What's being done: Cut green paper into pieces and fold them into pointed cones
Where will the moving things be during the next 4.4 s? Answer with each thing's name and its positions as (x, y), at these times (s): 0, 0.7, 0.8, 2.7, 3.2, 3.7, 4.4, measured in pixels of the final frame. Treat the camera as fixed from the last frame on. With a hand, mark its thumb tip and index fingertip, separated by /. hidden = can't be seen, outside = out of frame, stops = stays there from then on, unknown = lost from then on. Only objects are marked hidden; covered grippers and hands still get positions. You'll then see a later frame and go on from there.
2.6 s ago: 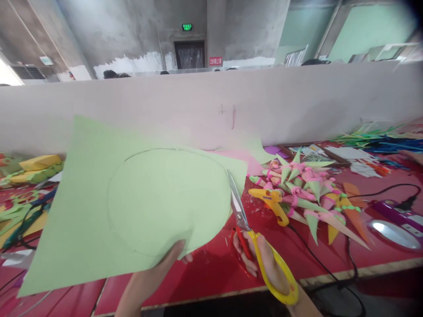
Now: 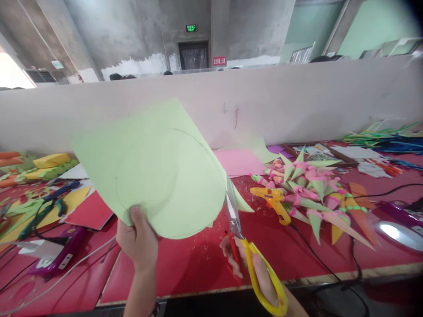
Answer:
light green paper sheet: (162, 172) (154, 169) (155, 169) (173, 166) (186, 189) (168, 167) (170, 169)
scissors with yellow and red handles: (242, 245) (243, 242) (243, 242) hidden (245, 241) (247, 240) (249, 239)
left hand: (133, 208)/(141, 205) (133, 209)/(140, 205) (133, 208)/(138, 203) (143, 202)/(150, 196) (178, 214)/(177, 209) (171, 216)/(165, 208) (171, 217)/(164, 208)
right hand: (249, 248)/(225, 245) (250, 242)/(230, 254) (250, 242)/(230, 254) unknown

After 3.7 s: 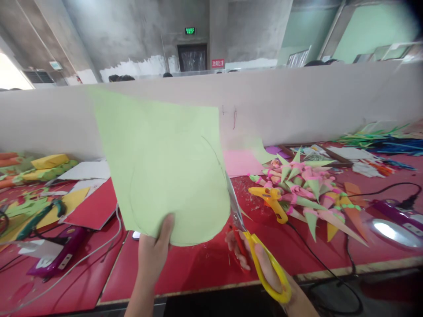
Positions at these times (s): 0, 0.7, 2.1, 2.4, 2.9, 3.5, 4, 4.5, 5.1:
light green paper sheet: (169, 167) (170, 169) (179, 176) (179, 176) (188, 185) (181, 179) (179, 176) (181, 176) (183, 177)
left hand: (171, 215)/(165, 207) (171, 216)/(164, 207) (170, 219)/(165, 208) (169, 219)/(164, 209) (168, 215)/(172, 211) (158, 216)/(160, 215) (156, 219)/(158, 218) stops

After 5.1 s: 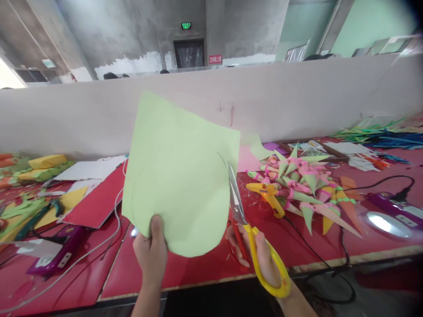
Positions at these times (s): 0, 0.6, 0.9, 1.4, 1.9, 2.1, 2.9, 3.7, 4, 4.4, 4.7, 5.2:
light green paper sheet: (180, 174) (179, 174) (179, 174) (180, 177) (181, 177) (182, 181) (195, 184) (206, 186) (182, 173) (190, 176) (212, 198) (225, 214)
scissors with yellow and red handles: (246, 231) (247, 230) (246, 229) (248, 229) (248, 230) (247, 231) (246, 233) (246, 235) (241, 237) (245, 231) (253, 234) (256, 237)
left hand: (157, 217)/(157, 216) (151, 210)/(153, 210) (149, 207)/(151, 209) (149, 209)/(151, 208) (149, 207)/(150, 209) (152, 206)/(152, 206) (201, 248)/(213, 256) (197, 226)/(196, 222) (167, 218)/(173, 246) (173, 225)/(176, 242) (163, 226)/(166, 202) (164, 201)/(153, 189)
right hand: (252, 227)/(230, 237) (254, 229)/(234, 243) (256, 234)/(233, 237) (255, 230)/(232, 235) (256, 227)/(235, 239) (253, 225)/(237, 244) unknown

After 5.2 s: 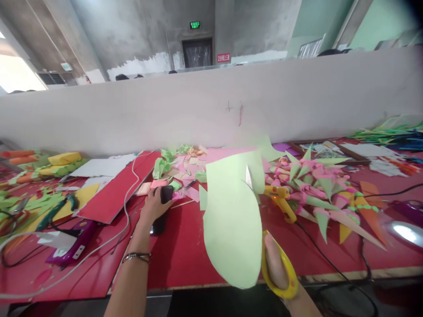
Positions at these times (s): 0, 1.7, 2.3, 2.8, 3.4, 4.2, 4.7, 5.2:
light green paper sheet: (233, 216) (191, 182) (184, 177) (184, 178) (185, 175) (189, 177) (202, 162) (212, 172)
scissors with yellow and red handles: (266, 242) (247, 234) (247, 234) (247, 235) (248, 236) (251, 236) (240, 235) (238, 237)
left hand: (171, 200)/(161, 188) (162, 222)/(164, 219) (145, 213)/(146, 230) (143, 208)/(140, 228) (140, 191)/(139, 197) (145, 188)/(143, 196) (136, 187)/(163, 181) (197, 191)/(197, 191)
right hand: (265, 235)/(239, 223) (247, 237)/(226, 233) (254, 233)/(231, 241) (255, 234)/(234, 245) (258, 239)/(236, 245) (262, 233)/(239, 248) (244, 227)/(231, 245) (241, 235)/(229, 248)

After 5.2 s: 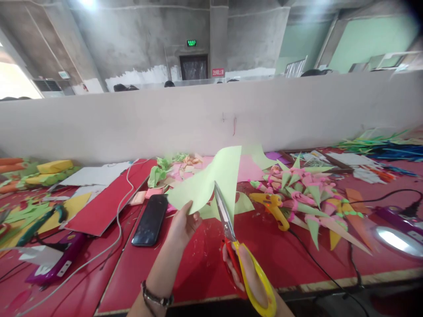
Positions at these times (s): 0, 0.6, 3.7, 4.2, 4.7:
light green paper sheet: (208, 180) (183, 186) hidden hidden (180, 198)
scissors with yellow and red handles: (234, 247) (246, 239) (247, 242) stops
left hand: (194, 199)/(193, 199) (200, 210)/(201, 234) unknown
right hand: (237, 244)/(225, 258) (253, 238)/(229, 247) (251, 240)/(233, 251) (251, 241)/(232, 249) (252, 238)/(240, 257)

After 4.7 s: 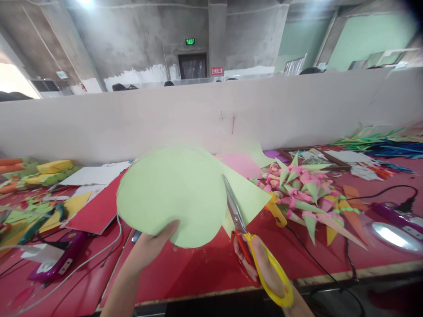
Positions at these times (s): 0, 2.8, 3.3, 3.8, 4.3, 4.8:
light green paper sheet: (178, 196) (176, 201) (180, 206) (180, 209) (181, 203) (185, 209)
left hand: (175, 221)/(177, 226) (164, 217)/(162, 229) (166, 218)/(169, 218) (164, 221)/(167, 222) (161, 212)/(165, 215) (164, 218)/(165, 226)

